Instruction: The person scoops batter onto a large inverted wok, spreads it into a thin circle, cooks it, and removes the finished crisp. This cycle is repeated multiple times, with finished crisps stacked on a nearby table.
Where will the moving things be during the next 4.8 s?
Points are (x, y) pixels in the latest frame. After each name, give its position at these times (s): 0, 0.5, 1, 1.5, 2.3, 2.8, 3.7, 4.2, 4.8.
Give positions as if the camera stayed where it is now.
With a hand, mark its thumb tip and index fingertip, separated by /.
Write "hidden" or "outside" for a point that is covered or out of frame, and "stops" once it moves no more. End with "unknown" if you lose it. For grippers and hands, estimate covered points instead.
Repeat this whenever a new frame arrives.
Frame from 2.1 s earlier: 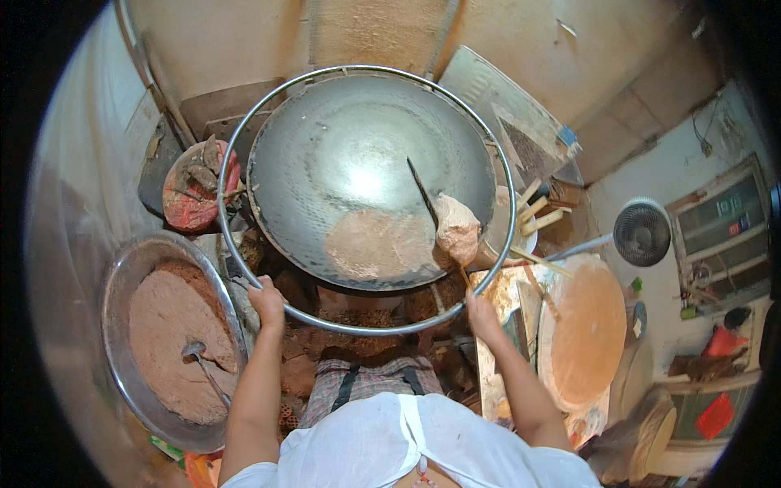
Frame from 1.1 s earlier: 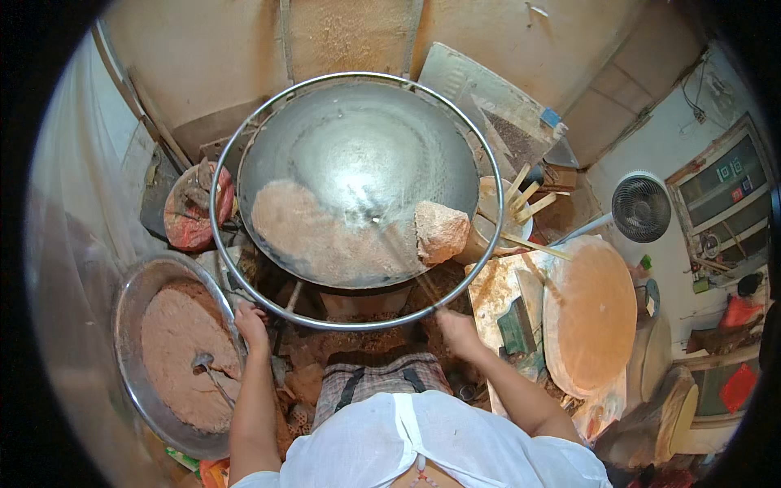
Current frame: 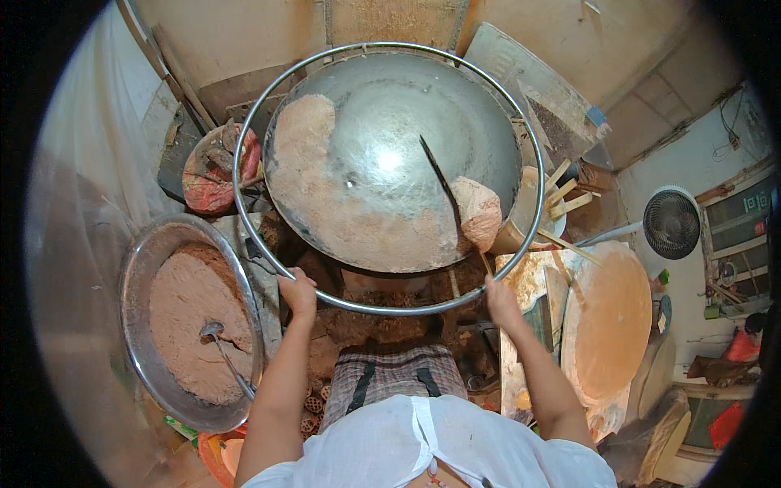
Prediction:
flat wooden spreader blade: (454, 205) (467, 188) (436, 228) (467, 186) (463, 180) (450, 217) (468, 179) (419, 227) (461, 188)
lump of dough: (477, 212) (487, 200) (488, 205) (489, 202) (485, 196) (484, 203) (488, 194) (482, 205) (483, 200)
left hand: (293, 263)/(294, 270) (294, 271)/(297, 275) (262, 267)/(278, 277) (264, 246)/(274, 255) (253, 253)/(256, 260) (290, 263)/(290, 269) (254, 246)/(261, 257) (286, 265)/(287, 272) (278, 271)/(292, 275)
right hand: (485, 280)/(484, 291) (481, 250)/(478, 272) (478, 298)/(480, 298) (498, 260)/(499, 255) (478, 240)/(480, 263) (487, 284)/(485, 290) (489, 239)/(488, 257) (470, 295)/(474, 295) (488, 260)/(491, 266)

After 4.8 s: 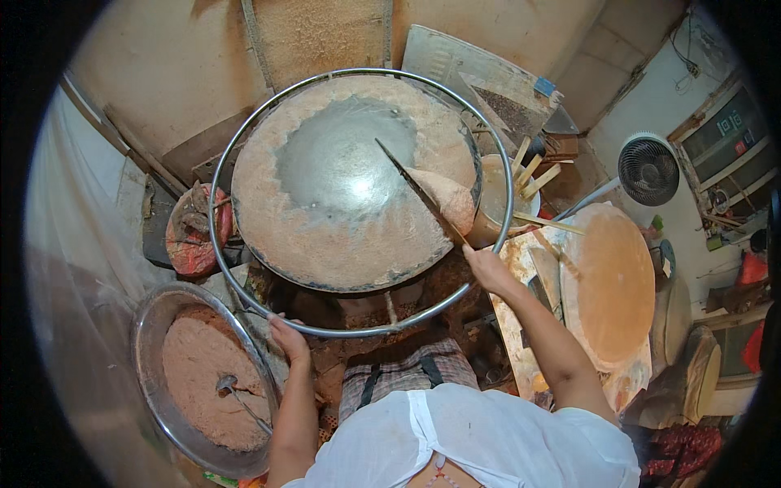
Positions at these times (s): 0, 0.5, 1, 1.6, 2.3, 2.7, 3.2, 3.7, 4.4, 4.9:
round rotating griddle with steel ring: (356, 184) (352, 188) (355, 185) (362, 180) (356, 178) (355, 182) (353, 186) (356, 185) (357, 186) (355, 204)
flat wooden spreader blade: (423, 196) (393, 240) (437, 162) (406, 251) (419, 228) (392, 238) (391, 222) (403, 239) (404, 240) (395, 222)
lump of dough: (448, 203) (423, 215) (413, 202) (382, 209) (376, 202) (369, 206) (355, 210) (372, 209) (376, 210) (371, 214)
left hand: (272, 314)/(286, 315) (242, 286)/(256, 294) (259, 300)/(278, 304) (257, 300)/(275, 304) (307, 320)/(331, 334) (349, 324)/(370, 344) (308, 323)/(335, 337) (294, 323)/(315, 334) (298, 319)/(319, 331) (352, 333)/(363, 356)
right hand: (466, 260)/(472, 264) (467, 279)/(476, 293) (466, 231)/(467, 242) (423, 312)/(431, 316) (433, 294)/(444, 299) (414, 298)/(427, 300) (431, 281)/(443, 285) (423, 297)/(435, 300) (423, 297)/(434, 300) (435, 284)/(445, 290)

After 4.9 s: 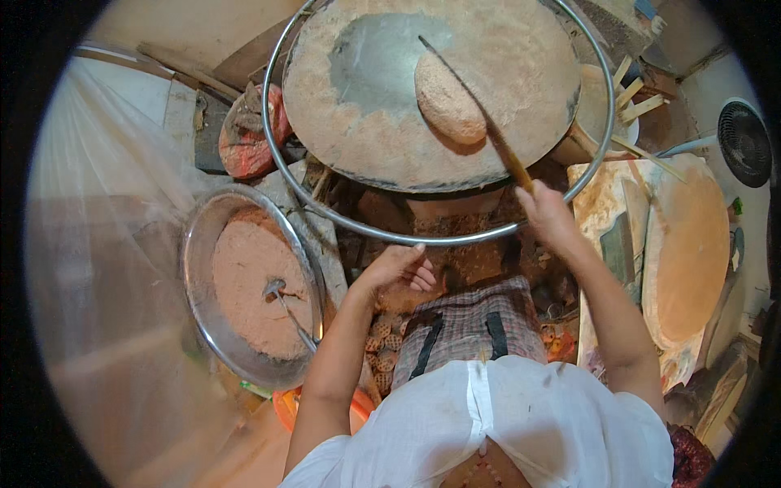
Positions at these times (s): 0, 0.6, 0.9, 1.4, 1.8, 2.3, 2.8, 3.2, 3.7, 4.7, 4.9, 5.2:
round rotating griddle with steel ring: (431, 91) (434, 76) (437, 72) (433, 73) (433, 72) (442, 68) (438, 68) (429, 70) stops
flat wooden spreader blade: (478, 112) (471, 131) (483, 126) (480, 107) (505, 106) (514, 105) (498, 75) (497, 68) (510, 65) (452, 79) (481, 101) (415, 109)
metal ladle: (292, 316) (292, 316) (292, 316) (292, 316) (292, 316) (292, 316) (292, 316) (277, 300) (283, 321) (315, 133) (351, 98) (395, 118)
lump of dough: (449, 100) (448, 96) (458, 92) (448, 93) (459, 83) (481, 65) (467, 54) (458, 41) (448, 32) (398, 53) (413, 54) (371, 75)
left hand: (416, 238)/(425, 267) (419, 233)/(437, 260) (366, 220)/(395, 235) (456, 244)/(458, 271) (407, 227)/(440, 253) (389, 228)/(418, 244) (495, 243)/(499, 265) (314, 279)/(313, 287) (295, 340)/(293, 344) (322, 149)/(335, 169) (360, 112)/(370, 129) (399, 114)/(408, 128)
right hand: (520, 193)/(531, 202) (493, 204)/(506, 213) (504, 203)/(515, 210) (519, 181)/(529, 190) (529, 176)/(538, 188) (531, 176)/(540, 185) (537, 147)/(549, 154) (537, 134)/(545, 142) (527, 139)/(536, 149) (503, 142)/(517, 155) (515, 171)/(527, 184) (466, 196)/(482, 199)

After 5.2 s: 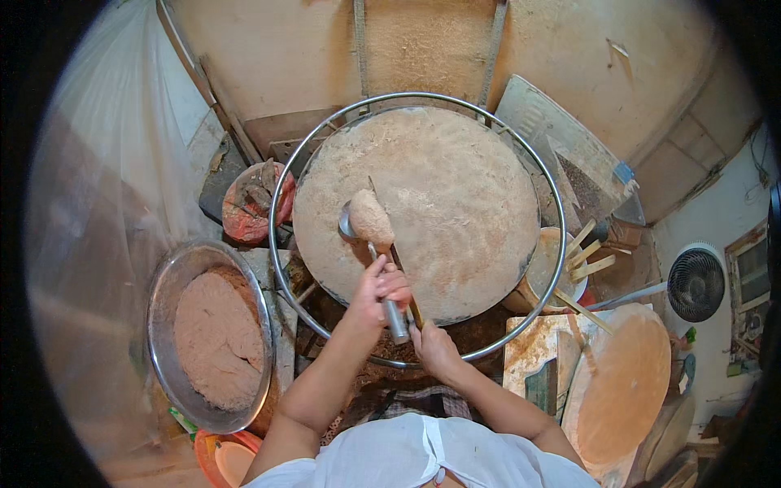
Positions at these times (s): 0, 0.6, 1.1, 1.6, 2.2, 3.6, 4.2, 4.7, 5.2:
flat wooden spreader blade: (394, 253) (504, 203) (425, 276) (504, 249) (519, 233) hidden (571, 303) stops
metal ladle: (376, 262) (222, 376) (227, 371) stops
long bamboo stick: (581, 310) (581, 310) (581, 310) (581, 310) (581, 310) (568, 301) (546, 360) (538, 295) (532, 253)
left hand: (380, 257)/(383, 273) (225, 385)/(226, 388) (355, 316)/(361, 328) (363, 326)/(366, 333) (295, 282)/(291, 289) (328, 395)/(324, 405) (391, 376)/(377, 383) (544, 303)/(552, 274) (542, 251)/(534, 231)
right hand: (412, 331)/(425, 335) (487, 261)/(491, 272) (455, 355)/(460, 367) (511, 323)/(522, 326) (521, 283)/(520, 308) (589, 313)/(592, 314) (534, 410)/(537, 410) (533, 398)/(530, 407) (568, 344)/(565, 359)

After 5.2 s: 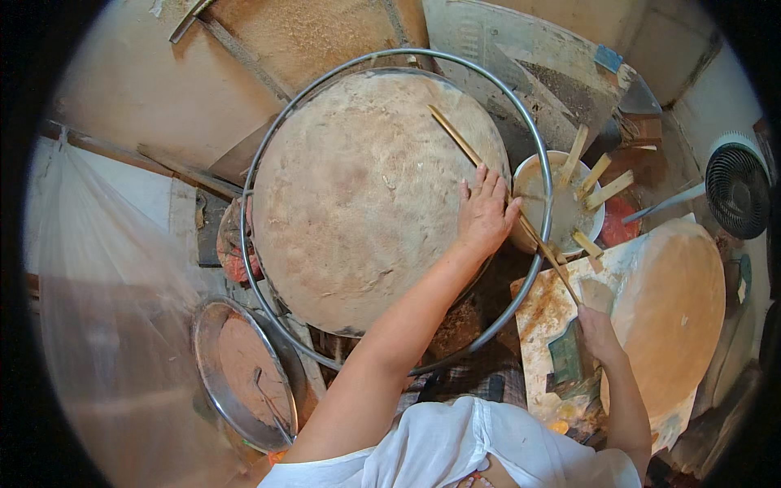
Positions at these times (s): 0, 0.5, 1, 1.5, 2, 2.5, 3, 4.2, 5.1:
long bamboo stick: (510, 205) (430, 294) (463, 304) (450, 327) (411, 208) (385, 328) (423, 298) (448, 349) (445, 253)
left hand: (517, 203)/(500, 180) (428, 289)/(422, 268) (460, 309)/(456, 283) (446, 336)/(447, 308) (413, 198)/(401, 176) (381, 326)/(369, 300) (429, 298)/(421, 272) (448, 355)/(447, 330) (445, 241)/(437, 218)
right hand: (582, 310)/(584, 324) (499, 390)/(505, 396) (497, 407)/(500, 414) (488, 417)/(497, 421) (493, 297)/(505, 316) (474, 391)/(491, 394) (484, 398)/(488, 416) (480, 434)/(488, 439) (500, 356)/(504, 379)

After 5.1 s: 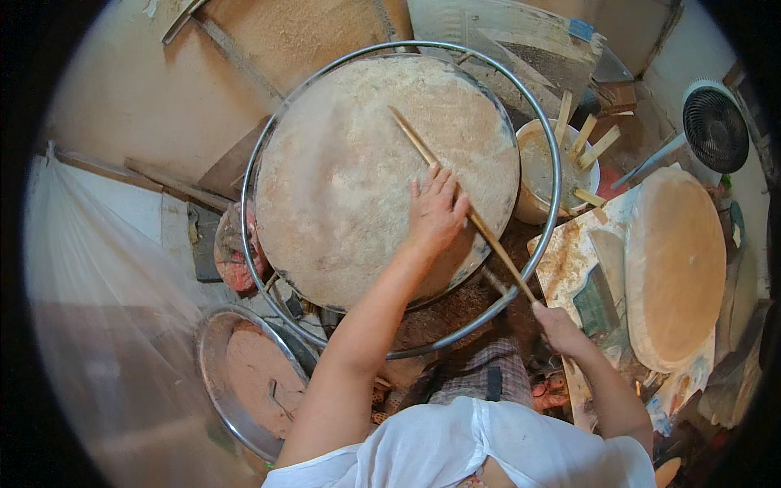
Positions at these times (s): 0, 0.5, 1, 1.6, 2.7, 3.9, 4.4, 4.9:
long bamboo stick: (467, 207) (500, 222) (366, 207) (455, 301) (595, 311) (610, 226) stops
green flat scraper: (596, 304) (596, 304) (596, 304) (596, 304) (596, 304) (589, 255) (549, 196) (511, 231)
left hand: (464, 197)/(452, 178) (502, 235)/(495, 204) (369, 193)/(362, 183) (470, 309)/(464, 279) (416, 385)/(409, 396) (310, 317)/(330, 327) (256, 260)/(266, 268) (300, 311)/(313, 319)
right hand: (535, 308)/(542, 333) (550, 340)/(554, 353) (466, 270)/(489, 289) (506, 405)/(509, 414) (582, 291)/(565, 315) (597, 276)/(607, 263) (556, 213)/(586, 176) (515, 247)/(548, 201)

